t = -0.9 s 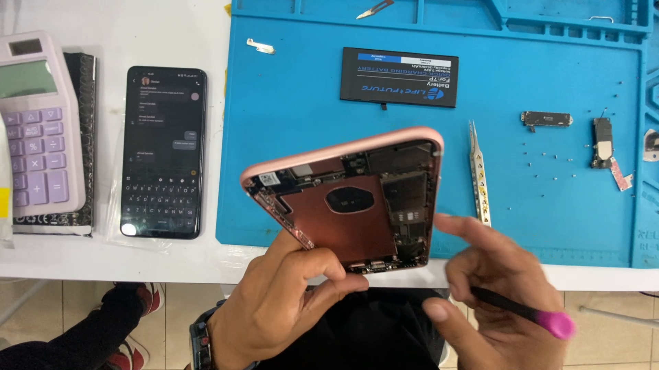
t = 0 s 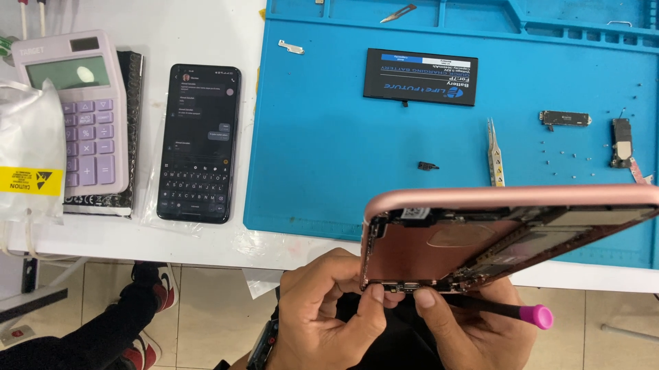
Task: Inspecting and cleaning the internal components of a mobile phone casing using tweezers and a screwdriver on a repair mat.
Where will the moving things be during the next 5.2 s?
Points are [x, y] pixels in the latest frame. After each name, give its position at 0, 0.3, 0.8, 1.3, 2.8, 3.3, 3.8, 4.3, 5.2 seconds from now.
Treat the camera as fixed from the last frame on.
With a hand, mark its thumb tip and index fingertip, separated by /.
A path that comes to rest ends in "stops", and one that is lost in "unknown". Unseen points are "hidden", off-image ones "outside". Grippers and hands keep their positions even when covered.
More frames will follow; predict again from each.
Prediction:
rose gold phone casing: [479, 238] [500, 264] [522, 316] [498, 241] [307, 130] [344, 154] [419, 160] [383, 155] [388, 158]
black screwdriver with pink cap: [482, 305] [468, 297] [466, 291] [464, 287] [619, 255] [636, 261] [550, 254] [526, 254] [527, 260]
left hand: [383, 284]/[385, 271] [388, 293]/[386, 282] [382, 300]/[395, 281] [389, 293]/[389, 277] [366, 232]/[301, 158] [381, 226]/[318, 166] [403, 226]/[391, 217] [432, 245]/[424, 223] [424, 237]/[422, 231]
right hand: [423, 288]/[441, 258] [410, 297]/[438, 259] [403, 311]/[427, 266] [408, 295]/[422, 266] [605, 249]/[609, 241] [617, 254]/[626, 244] [535, 255]/[573, 246] [512, 256]/[545, 247] [505, 261]/[542, 253]

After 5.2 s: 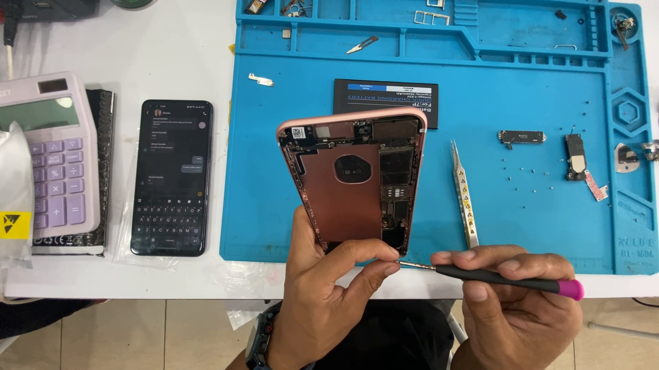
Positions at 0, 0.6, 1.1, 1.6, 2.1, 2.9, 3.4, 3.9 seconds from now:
rose gold phone casing: [355, 185] [390, 193] [390, 225] [414, 284] [409, 277] [423, 284] [427, 269] [426, 259]
black screwdriver with pink cap: [492, 276] [495, 281] [455, 292] [486, 311] [479, 309] hidden hidden hidden
left hand: [393, 260]/[392, 255] [346, 250]/[295, 198] [349, 261]/[332, 241] [366, 284]/[343, 267] [366, 272]/[338, 276] [363, 277]/[347, 268] [336, 260]/[346, 265] [331, 258]/[346, 258]
right hand: [472, 278]/[506, 268] [468, 268]/[545, 265] [464, 286]/[456, 267] [524, 291]/[464, 267] [502, 306]/[435, 279] [490, 305]/[443, 271] [437, 308]/[438, 301] [406, 263]/[421, 284]

